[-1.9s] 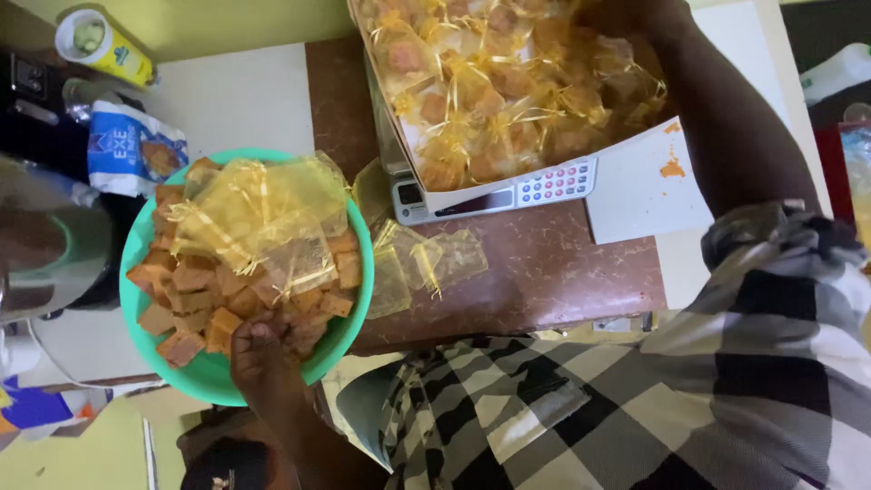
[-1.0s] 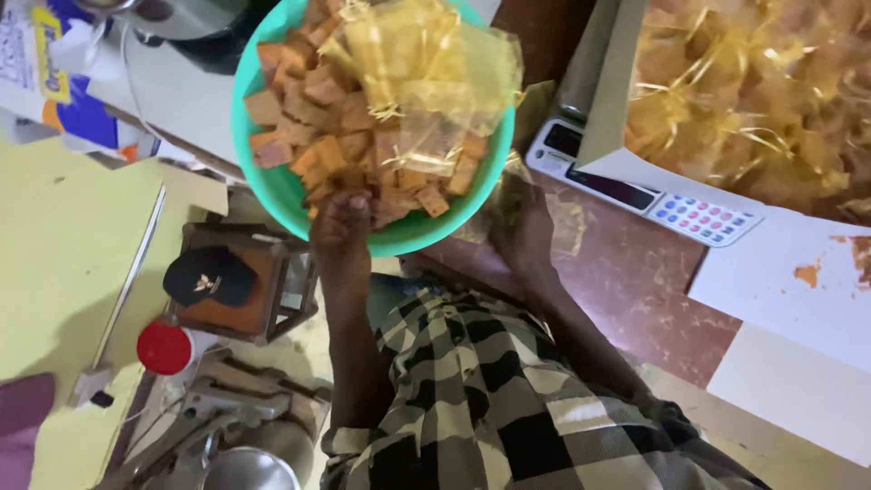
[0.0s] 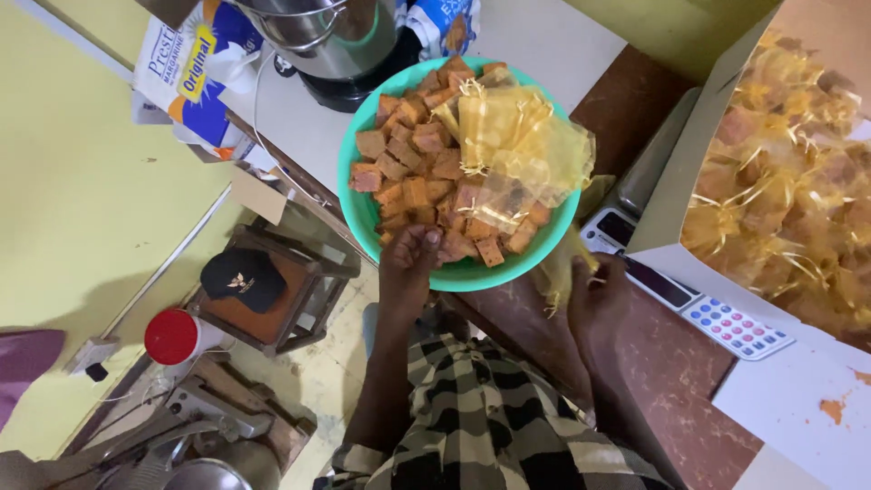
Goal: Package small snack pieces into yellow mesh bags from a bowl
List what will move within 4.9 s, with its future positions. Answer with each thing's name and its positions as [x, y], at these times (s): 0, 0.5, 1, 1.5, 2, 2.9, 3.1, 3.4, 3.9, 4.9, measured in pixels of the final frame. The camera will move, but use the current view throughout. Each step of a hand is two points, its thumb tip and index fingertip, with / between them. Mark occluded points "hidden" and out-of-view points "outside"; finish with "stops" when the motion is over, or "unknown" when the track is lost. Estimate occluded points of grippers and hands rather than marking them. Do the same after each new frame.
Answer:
yellow mesh drawstring bag: [563, 265] [497, 205] [480, 214] [474, 214] [478, 222] [490, 220] [494, 217] [508, 223] [499, 234] [494, 232]
left hand: [435, 234]/[438, 233] [516, 237]/[505, 220] [480, 227]/[474, 231] [474, 229]/[475, 238] [479, 234]/[461, 213] [483, 246]/[489, 240] [484, 238]/[482, 225] [502, 257]/[500, 235] [473, 241]/[477, 230] [432, 208]/[403, 182]
right hand: [572, 261]/[587, 263] [510, 230]/[513, 226] [476, 255]/[495, 226] [474, 247]/[474, 236] [498, 234]/[496, 231] [493, 241]/[493, 232] [489, 240]/[487, 241] [495, 238]/[504, 242] [498, 234]/[507, 242] [497, 227]/[500, 227]

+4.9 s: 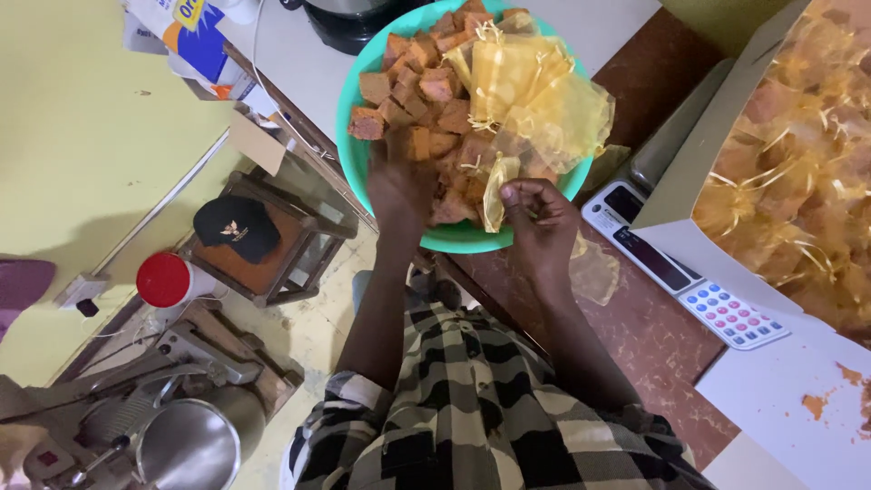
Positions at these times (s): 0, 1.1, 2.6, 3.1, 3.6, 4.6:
yellow mesh drawstring bag: [499, 188] [496, 174] [485, 180] [496, 209] [491, 213] [485, 165]
orange-brown snack cube: [415, 143] [466, 200] [466, 187] [480, 197] [488, 180] [483, 159]
left hand: [436, 160]/[407, 128] [451, 189]/[460, 169] [462, 198]/[467, 160] [477, 213]/[472, 165] [477, 199]/[469, 181] [456, 156]/[455, 148]
right hand: [503, 183]/[506, 183] [486, 191]/[486, 184] [493, 206]/[492, 199] [485, 206]/[497, 188] [502, 194]/[516, 202] [528, 134]/[488, 112]

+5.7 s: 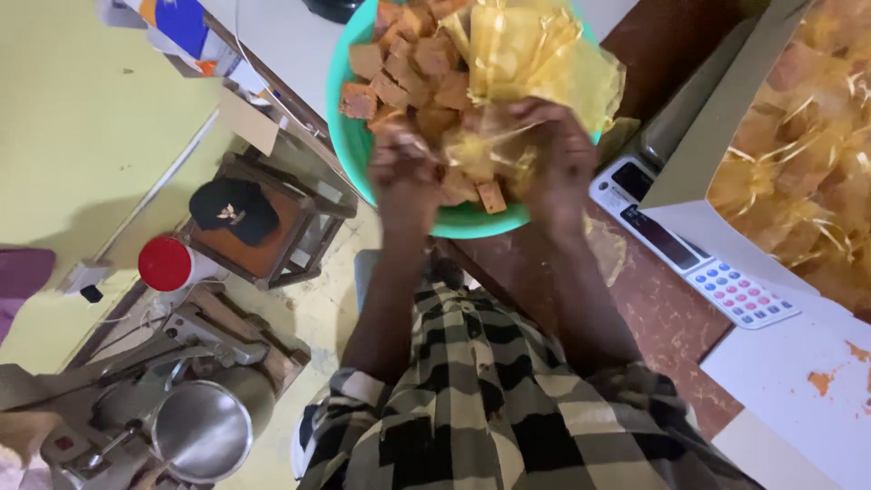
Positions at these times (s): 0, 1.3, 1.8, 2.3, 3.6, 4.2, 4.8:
yellow mesh drawstring bag: [472, 154] [738, 189] hidden hidden hidden hidden hidden
orange-brown snack cube: [470, 163] [709, 201] hidden hidden hidden hidden hidden
yellow mesh drawstring bag: hidden [515, 140] [515, 140] [515, 140] [483, 143] [429, 143] [439, 160]
left hand: [413, 136]/[411, 142] [435, 143]/[410, 122] [436, 135]/[421, 106] [416, 151]/[403, 120] [423, 174]/[423, 153] [411, 161]/[404, 167] [465, 175]/[457, 195]
right hand: [539, 117]/[522, 133] [754, 178]/[748, 171] unknown

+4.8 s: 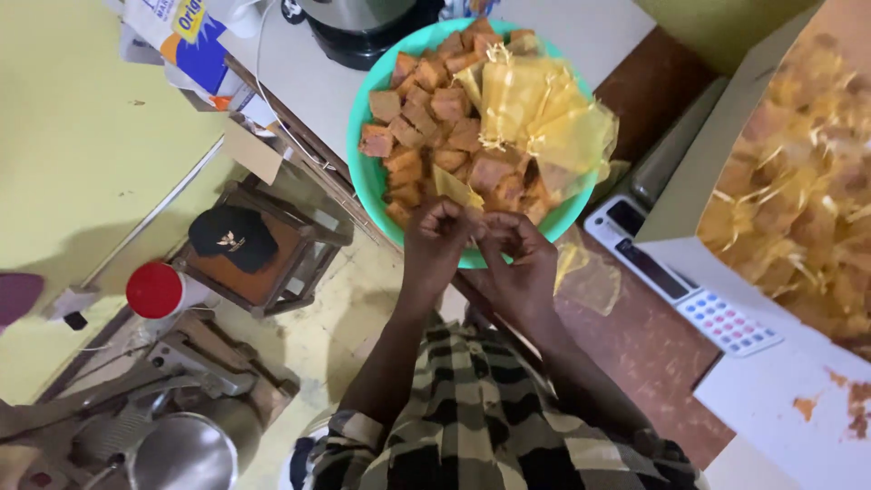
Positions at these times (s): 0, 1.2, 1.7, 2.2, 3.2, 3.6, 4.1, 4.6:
yellow mesh drawstring bag: [459, 193] [482, 183] [491, 181] [484, 182] [475, 176] [478, 173] [499, 177] [476, 184]
pinkish-brown snack cube: [376, 140] [376, 140] [376, 140] [376, 142] [457, 204] [454, 190] [458, 205] [464, 197]
left hand: [482, 207]/[474, 225] [464, 188]/[451, 157] [356, 170]/[362, 122] [359, 164]/[369, 123] [455, 223]/[447, 179] [455, 209]/[439, 167] [472, 207]/[458, 172] [464, 208]/[457, 175]
right hand: [478, 229]/[482, 217] [504, 190]/[509, 191] [512, 191]/[513, 192] [503, 193]/[503, 193] [486, 199]/[483, 192] [480, 199]/[480, 190] [472, 209]/[473, 203] [475, 216]/[472, 210]

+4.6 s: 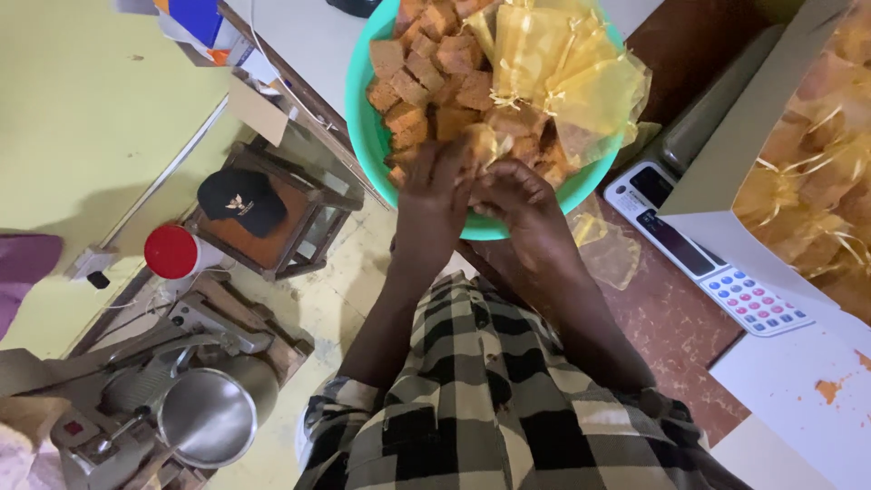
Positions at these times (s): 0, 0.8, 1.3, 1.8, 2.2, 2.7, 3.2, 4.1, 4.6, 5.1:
yellow mesh drawstring bag: [487, 147] [485, 158] [488, 160] [497, 160] [493, 151] [495, 145] [495, 145] [500, 146] [507, 145] [489, 161]
pinkish-brown snack cube: [474, 162] [485, 148] [492, 155] [506, 157] [497, 147] [499, 154] [497, 156] [503, 156] [508, 152] hidden
left hand: [473, 174]/[465, 137] [455, 165]/[462, 140] [458, 161]/[451, 129] [466, 160]/[464, 153] [473, 158]/[462, 152] [465, 155]/[456, 148] [475, 155]/[452, 121] [466, 157]/[461, 137] [458, 141]/[458, 145] [429, 138]/[435, 134]
right hand: [485, 183]/[482, 176] [529, 151]/[528, 136] [515, 149]/[520, 150] [524, 151]/[515, 144] [528, 138]/[526, 141] [539, 127]/[536, 131] [537, 126]/[534, 131] [545, 136]/[543, 138] [558, 128]/[559, 133] [560, 119]/[560, 126]

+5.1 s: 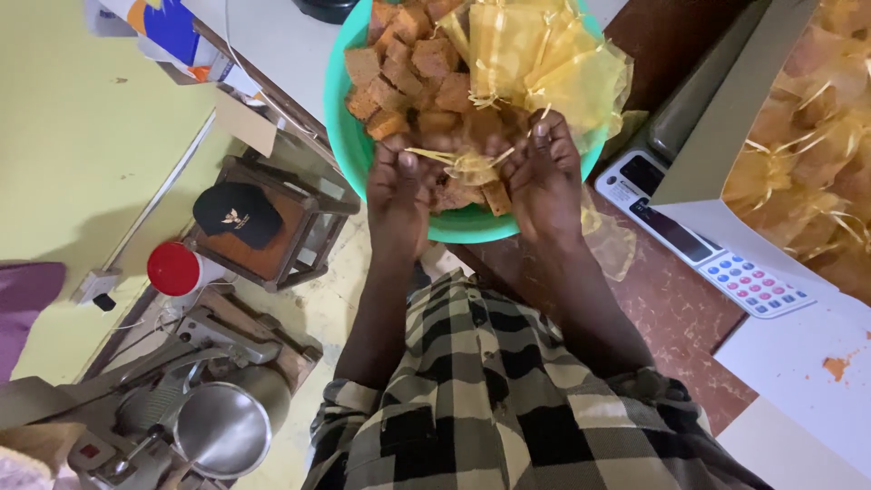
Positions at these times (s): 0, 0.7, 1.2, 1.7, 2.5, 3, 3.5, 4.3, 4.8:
yellow mesh drawstring bag: [470, 170] [459, 184] [444, 191] [460, 189] hidden hidden hidden hidden hidden
yellow mesh drawstring bag: hidden hidden [574, 120] [574, 120] [574, 120] [574, 120] [574, 120] [512, 161] [522, 162]
left hand: [407, 152]/[414, 147] [380, 145]/[387, 147] [396, 142]/[400, 146] [383, 149]/[386, 147] [441, 163]/[441, 158] [406, 166]/[409, 162] [405, 175]/[408, 170] [442, 134]/[459, 137] [482, 179]/[491, 162]
right hand: [538, 123]/[539, 130] [522, 118]/[527, 124] [440, 226]/[455, 139] [445, 205]/[456, 180] unknown

